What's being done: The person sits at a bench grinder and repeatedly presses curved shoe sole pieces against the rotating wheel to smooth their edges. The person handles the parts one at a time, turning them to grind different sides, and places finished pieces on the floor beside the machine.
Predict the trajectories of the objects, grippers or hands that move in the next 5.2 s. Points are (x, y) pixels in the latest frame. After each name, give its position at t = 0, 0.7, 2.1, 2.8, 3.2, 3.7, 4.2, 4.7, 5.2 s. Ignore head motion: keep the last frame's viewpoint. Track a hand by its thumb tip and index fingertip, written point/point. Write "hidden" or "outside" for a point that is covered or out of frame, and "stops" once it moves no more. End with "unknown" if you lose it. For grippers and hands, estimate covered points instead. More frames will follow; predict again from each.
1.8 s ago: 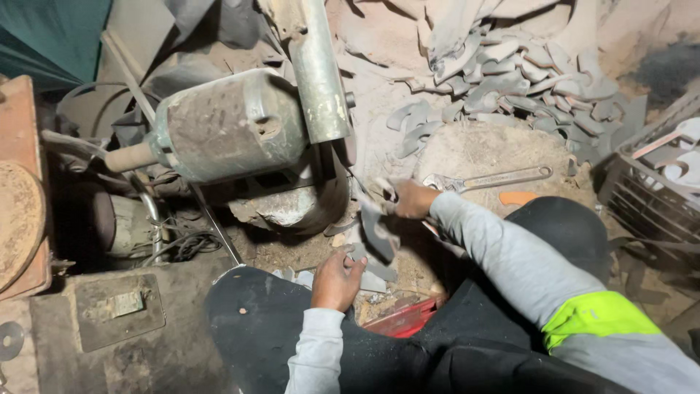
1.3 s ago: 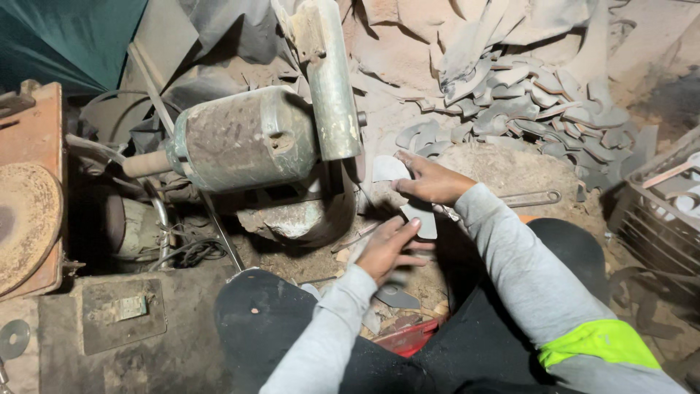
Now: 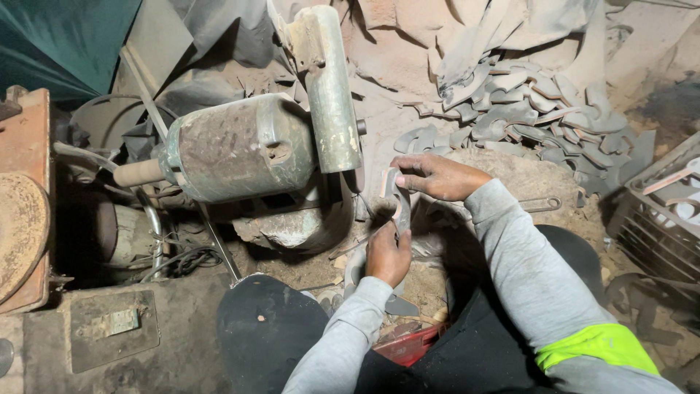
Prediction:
curved gray shoe sole piece: (398, 201) (417, 196) (495, 82) (422, 138) (412, 127) (406, 162) (428, 224) (408, 191) (406, 176)
left hand: (408, 233)/(401, 231) (437, 222)/(440, 224) (559, 80)/(555, 64) (453, 181)/(451, 180) (427, 171)/(433, 167) (434, 198)/(430, 201) (482, 242)/(483, 241) (422, 230)/(421, 225) (428, 209)/(432, 211)
right hand: (398, 183)/(393, 174) (393, 162)/(395, 154) (470, 90)/(479, 85) (426, 133)/(434, 129) (412, 121)/(420, 119) (406, 154)/(413, 150) (430, 223)/(423, 198) (423, 184)/(414, 182) (413, 166)/(414, 170)

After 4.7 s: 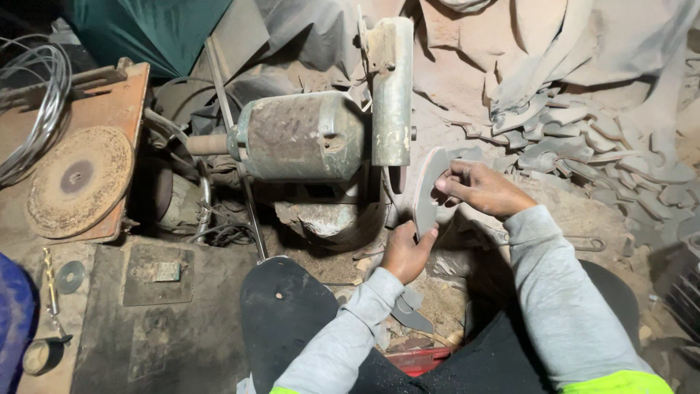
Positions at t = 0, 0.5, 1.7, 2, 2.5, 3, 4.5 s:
curved gray shoe sole piece: (424, 192) (424, 178) (426, 212) (440, 188) (430, 193) (411, 174) (431, 184)
left hand: (433, 232)/(433, 228) (441, 213)/(445, 216) (481, 230)/(484, 235) (431, 223)/(431, 228) (412, 204)/(416, 211) (404, 202)/(410, 211) (461, 211)/(459, 221)
right hand: (439, 185)/(431, 184) (432, 168)/(433, 172) (425, 216)/(440, 212) (465, 175)/(487, 166) (428, 177)/(440, 176) (408, 155)/(406, 155) (410, 165)/(415, 162)

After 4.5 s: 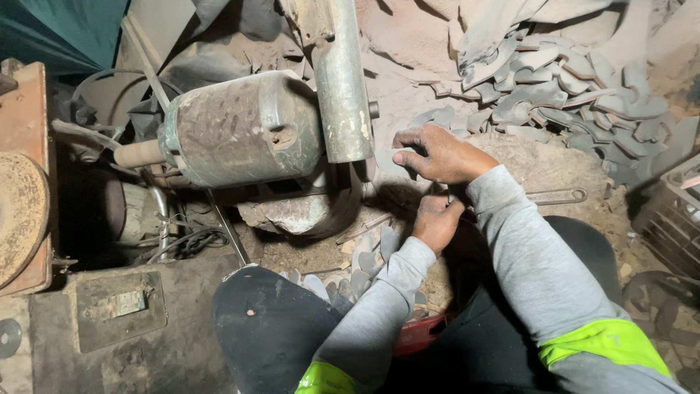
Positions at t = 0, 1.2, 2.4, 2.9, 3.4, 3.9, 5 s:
curved gray shoe sole piece: (421, 175) (398, 181) (388, 168) (393, 195) (386, 174) (384, 176) (393, 223)
left hand: (459, 201)/(458, 212) (417, 217)/(405, 193) (409, 185)/(422, 177) (396, 225)/(392, 212) (413, 192)/(424, 183) (411, 198)/(423, 190) (396, 255)/(411, 249)
right hand: (394, 158)/(400, 151) (393, 156)/(410, 160) (383, 128)/(391, 133) (406, 178)/(403, 162) (382, 140)/(390, 145) (376, 144)/(388, 144) (407, 213)/(408, 212)

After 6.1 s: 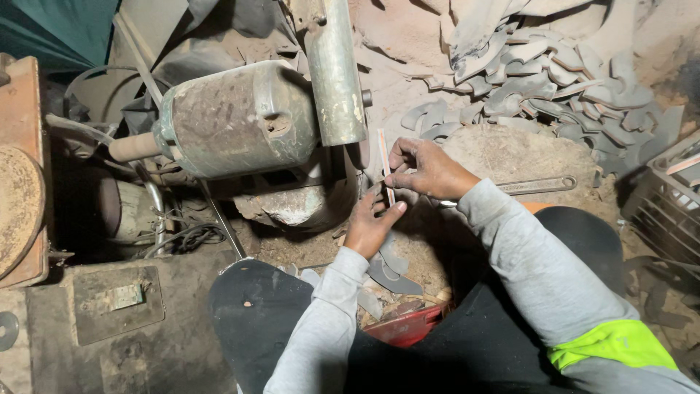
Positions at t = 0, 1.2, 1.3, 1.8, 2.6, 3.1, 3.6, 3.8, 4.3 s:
curved gray shoe sole piece: (386, 169) (410, 136) (410, 133) (381, 151) (376, 137) (389, 169) (370, 145) (365, 145) (363, 155)
left hand: (402, 207)/(384, 183) (444, 138)/(456, 127) (442, 132)/(462, 119) (423, 172)/(417, 172) (407, 181)/(410, 182) (380, 210)/(371, 187) (381, 184)/(380, 177) (375, 175)/(373, 164) (372, 175)/(372, 169)
right hand: (389, 182)/(398, 170) (385, 133)/(395, 130) (385, 130)/(394, 126) (382, 134)/(397, 124) (374, 136)/(384, 131) (396, 172)/(397, 149) (377, 162)/(377, 131) (369, 152)/(370, 122) (363, 152)/(364, 123)

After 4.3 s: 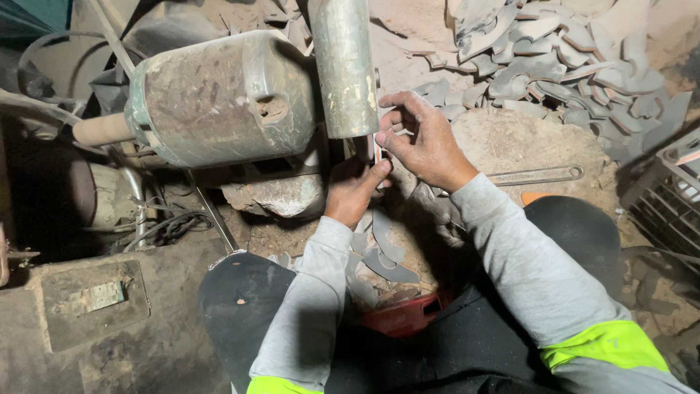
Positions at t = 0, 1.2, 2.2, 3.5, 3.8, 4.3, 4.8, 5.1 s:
curved gray shoe sole piece: (376, 142) (377, 151) (378, 165) (391, 167) (381, 143) (371, 148) (375, 167) (403, 190)
left hand: (386, 165)/(384, 157) (387, 185)/(385, 164) (393, 211)/(382, 180) (391, 206)/(370, 175) (391, 187)/(385, 160) (381, 176)/(379, 157) (391, 210)/(385, 184) (385, 224)/(374, 195)
right hand: (379, 139)/(381, 105) (382, 155)/(384, 128) (386, 189)/(386, 163) (408, 182)/(396, 155) (388, 162)/(389, 135) (375, 149)/(377, 122) (380, 180)/(383, 157) (416, 201)/(405, 168)

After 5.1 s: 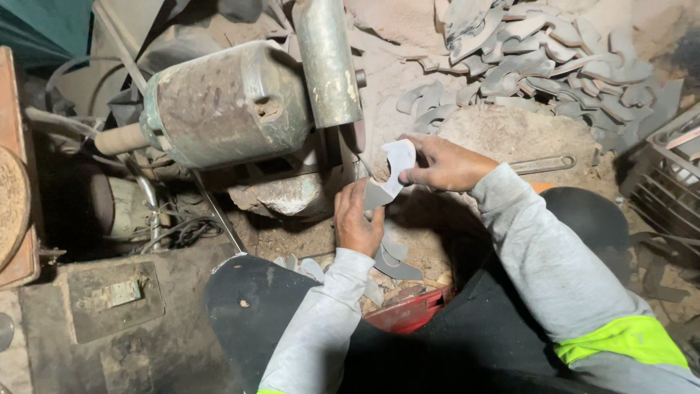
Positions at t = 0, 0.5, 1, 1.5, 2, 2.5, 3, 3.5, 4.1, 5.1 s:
curved gray shoe sole piece: (394, 172) (386, 149) (363, 136) (370, 148) (358, 142) (369, 155) (361, 155) (368, 150) (368, 168) (362, 160)
left hand: (379, 207)/(367, 178) (393, 189)/(373, 160) (377, 173)/(372, 148) (383, 186)/(365, 156) (369, 174)/(364, 146) (379, 193)/(360, 163) (373, 191)/(368, 164) (381, 192)/(363, 160) (381, 206)/(355, 176) (379, 201)/(371, 172)
right hand: (404, 179)/(394, 151) (397, 133)/(406, 118) (366, 138)/(368, 119) (373, 153)/(376, 123) (360, 136)/(363, 117) (373, 158)/(375, 127) (363, 153)/(363, 136) (372, 151)/(369, 124) (370, 169)/(370, 156) (363, 156)/(370, 146)

